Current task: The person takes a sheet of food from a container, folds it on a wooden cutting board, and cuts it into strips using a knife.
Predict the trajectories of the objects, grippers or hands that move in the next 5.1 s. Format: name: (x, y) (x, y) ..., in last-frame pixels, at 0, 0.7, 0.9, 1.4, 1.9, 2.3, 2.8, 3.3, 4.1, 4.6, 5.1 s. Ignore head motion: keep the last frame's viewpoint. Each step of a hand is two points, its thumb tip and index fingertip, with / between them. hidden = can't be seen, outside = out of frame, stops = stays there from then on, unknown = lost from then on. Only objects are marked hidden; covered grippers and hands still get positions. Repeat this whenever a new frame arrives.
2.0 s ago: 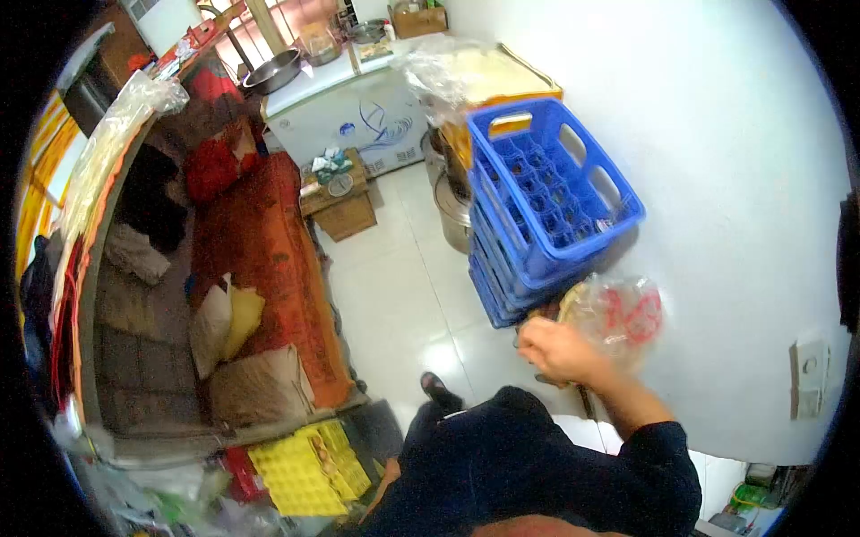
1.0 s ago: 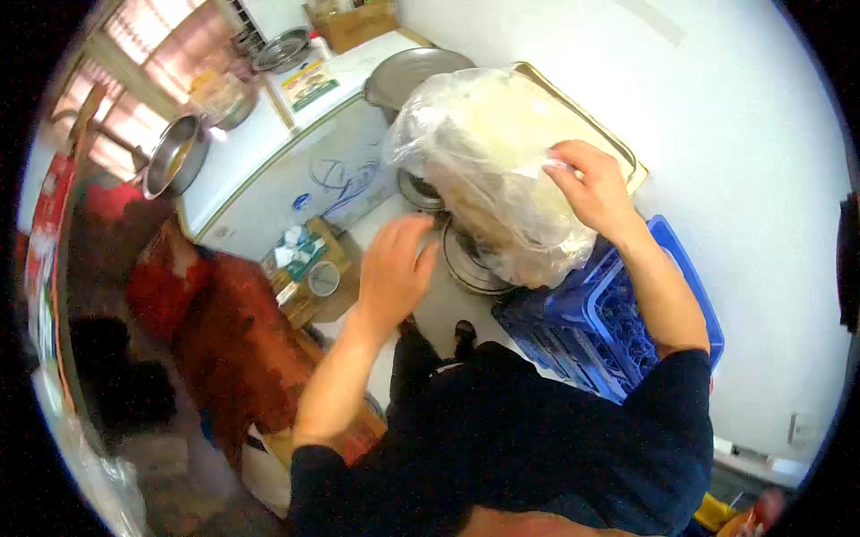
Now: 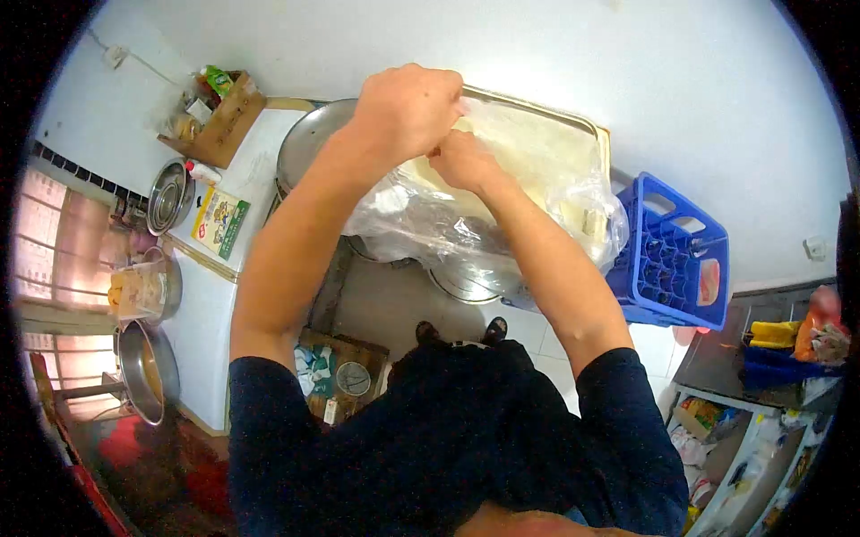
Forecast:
clear plastic film: (486, 215) (415, 169) (448, 212) (454, 212) (460, 217) (462, 217) (471, 219) (482, 225) (495, 232) (494, 234) (490, 237)
translucent white noodle sheet: (524, 158) (524, 158) (524, 158) (504, 155) (508, 155) (511, 155) (520, 157) (493, 166) (498, 178) (487, 188) (482, 190)
left hand: (457, 107)/(446, 99) (496, 235)/(475, 217) (427, 233)/(419, 224) (413, 148)/(388, 155) (421, 132)/(399, 149) (424, 141)/(420, 151) (449, 147)/(449, 142) (418, 175)/(414, 173) (449, 161)/(443, 162) unknown
right hand: (438, 158)/(436, 156) (405, 168)/(410, 155) (408, 169)/(417, 158) (408, 166)/(417, 162) (415, 157)/(425, 166) (417, 156)/(420, 162) (435, 138)/(433, 146) (460, 143)/(458, 140) (465, 137)/(458, 141) (443, 166)/(436, 166) (429, 150)/(434, 164)

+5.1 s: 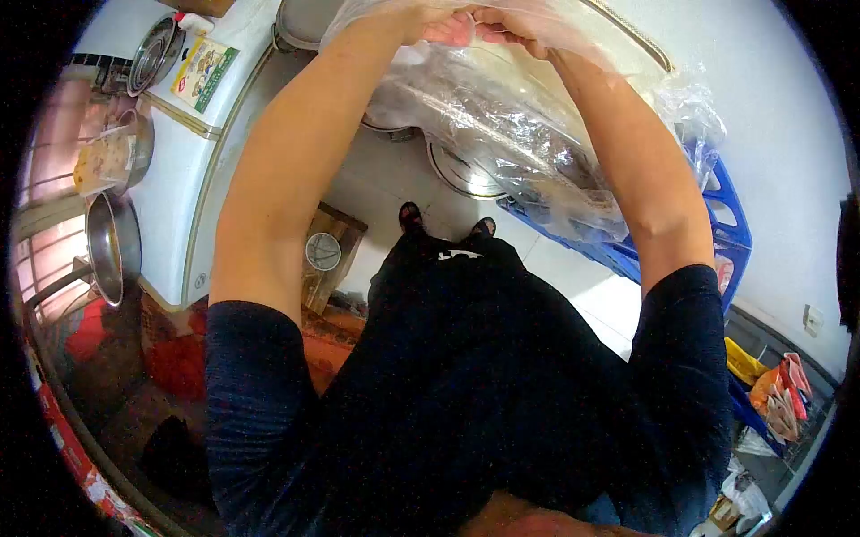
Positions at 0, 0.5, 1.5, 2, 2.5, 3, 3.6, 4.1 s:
clear plastic film: (517, 128) (513, 124) (506, 113) (505, 112) (503, 116) (504, 118) (523, 119) (521, 106)
translucent white noodle sheet: (524, 70) (517, 66) (516, 66) (515, 65) (508, 63) (505, 60) (520, 53) (520, 50)
left hand: (471, 9)/(477, 19) (477, 11)/(483, 20) (471, 11)/(478, 16) (474, 12)/(478, 15) (455, 10)/(457, 7) (460, 13)/(461, 7) (468, 20)/(472, 12) (456, 36)/(455, 38)
right hand: (472, 4)/(474, 23) (460, 1)/(459, 10) (461, 6)/(463, 19) (471, 8)/(467, 14) (498, 40)/(493, 30) (476, 16)/(472, 10) (532, 24)/(537, 25) (510, 19)/(520, 17)

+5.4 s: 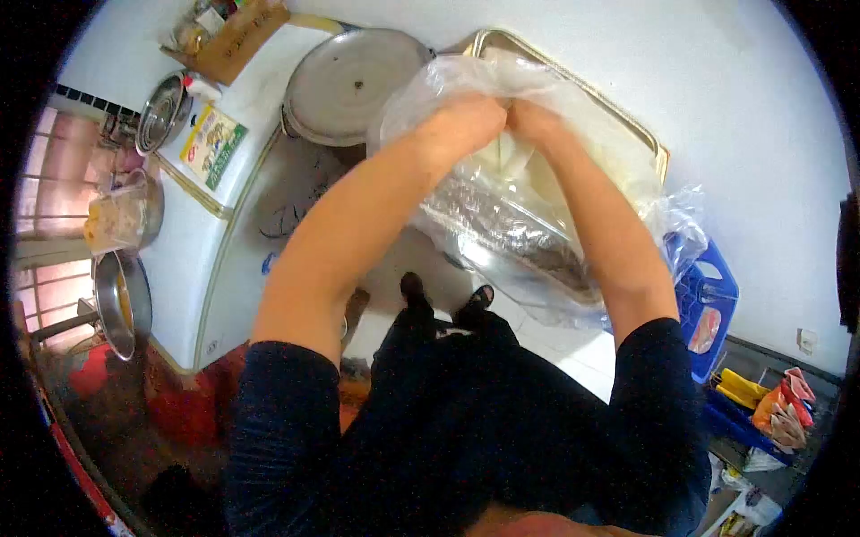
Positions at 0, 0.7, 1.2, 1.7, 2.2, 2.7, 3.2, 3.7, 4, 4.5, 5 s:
clear plastic film: (524, 195) (533, 129) (532, 147) (542, 168) (553, 201) (600, 190) (648, 218) (679, 246) (687, 305) (674, 264) (659, 272)
translucent white noodle sheet: (524, 161) (536, 165) (528, 159) (540, 155) (579, 167) (622, 187) (660, 202) (703, 224) (718, 227) (624, 318) (390, 217)
left hand: (485, 126)/(488, 122) (495, 105)/(493, 99) (505, 94)/(502, 87) (501, 99)/(498, 91) (529, 194)/(524, 160) (620, 226)/(633, 157) (680, 195)/(682, 187) (722, 205)/(721, 195) (731, 224)/(722, 203) outside/(688, 236) (87, 421)/(54, 169)
right hand: (493, 108)/(496, 103) (544, 103)/(546, 101) (520, 95)/(526, 81) (578, 134)/(576, 131) (640, 212)/(636, 197) (719, 239)/(715, 230) (744, 240)/(739, 221) (770, 241)/(759, 217) (775, 268)/(767, 240) (739, 282)/(755, 245) (744, 240)/(736, 219)

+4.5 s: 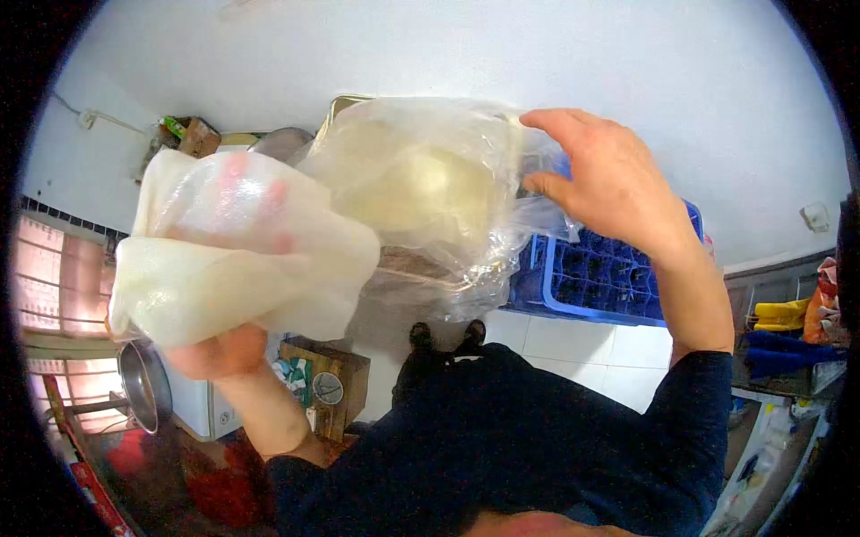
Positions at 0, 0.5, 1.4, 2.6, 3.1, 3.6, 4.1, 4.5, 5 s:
clear plastic film: (430, 201) (374, 214) (408, 217) (688, 374) hidden hidden hidden hidden hidden
translucent white noodle sheet: (242, 248) (162, 238) (178, 219) (712, 412) (751, 397) (788, 338) (802, 290) (800, 246) (778, 154)
left hand: (129, 307)/(162, 202) (91, 298)/(97, 232) (104, 246)/(125, 175) (717, 412)/(721, 407) (728, 386)/(728, 383) (783, 340)/(785, 327) (803, 294)/(801, 294) (807, 241)/(804, 245) (782, 140)/(782, 143)
right hand: (538, 170)/(534, 119) (442, 124)/(448, 116) (311, 249)/(308, 219) (721, 428)/(725, 411) (776, 400)/(781, 386) (794, 332)/(791, 327) (807, 291)/(806, 285) (799, 256)/(797, 252) (778, 173)/(776, 173)

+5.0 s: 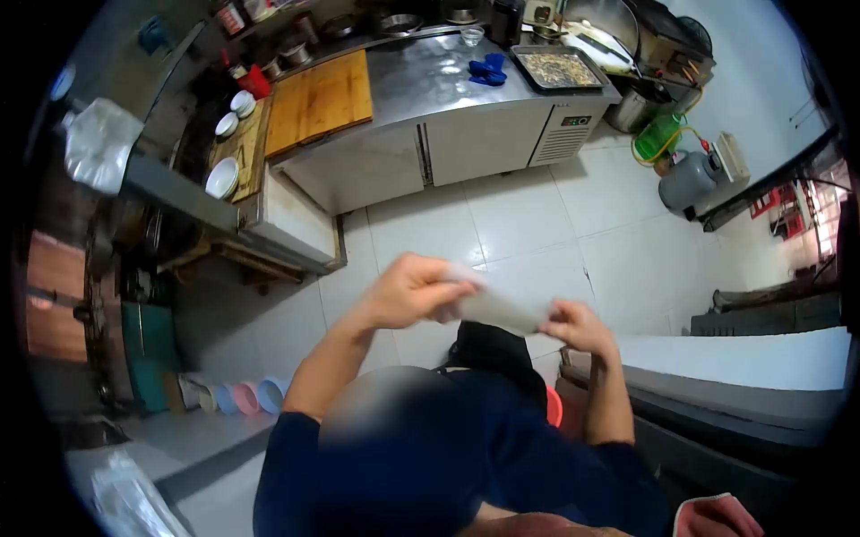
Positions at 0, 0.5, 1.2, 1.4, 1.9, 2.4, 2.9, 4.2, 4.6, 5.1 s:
translucent white noodle sheet: (500, 303) (370, 118) (294, 36) (293, 33) (294, 40) (315, 82) (323, 93) (323, 90) (325, 92) (320, 85)
left hand: (463, 289)/(479, 289) (318, 126)/(326, 125) (260, 36)/(267, 36) (259, 33)/(264, 33) (259, 52)/(263, 52) (280, 102)/(285, 103) (295, 93)/(298, 96) (293, 92)/(289, 94) (303, 110)/(302, 108) (299, 106)/(300, 98)
right hand: (541, 329)/(540, 321) (420, 81)/(421, 84) (322, 8)/(324, 13) (318, 7)/(320, 10) (318, 22)/(319, 25) (335, 72)/(334, 78) (344, 71)/(345, 77) (354, 61)/(357, 61) (346, 91)/(343, 87) (308, 90)/(307, 83)

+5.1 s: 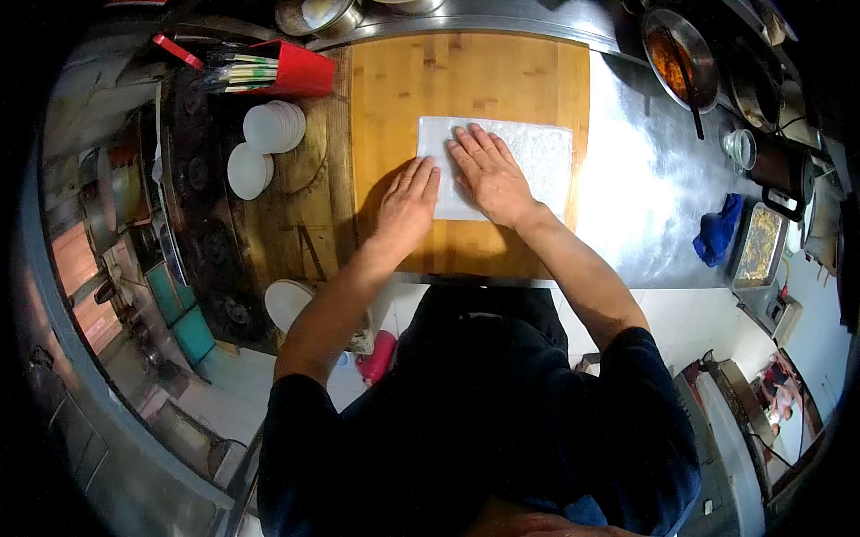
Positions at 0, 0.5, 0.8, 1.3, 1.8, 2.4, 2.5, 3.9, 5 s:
translucent white noodle sheet: (494, 169) (494, 169) (494, 169) (494, 169) (496, 170) (492, 157) (492, 157) (494, 155) (495, 128)
left hand: (434, 199)/(435, 171) (423, 198)/(420, 175) (422, 203)/(419, 182) (427, 190)/(426, 168) (429, 221)/(431, 210) (428, 158)/(427, 154) (432, 165)/(430, 152) (417, 161)/(406, 142) (431, 121)/(423, 103)
right hand: (462, 174)/(456, 142) (445, 174)/(439, 140) (430, 170)/(423, 138) (444, 179)/(434, 148) (551, 237)/(553, 221) (560, 174)/(562, 156) (558, 176)/(560, 155) (575, 166)/(584, 152) (565, 133)/(566, 113)

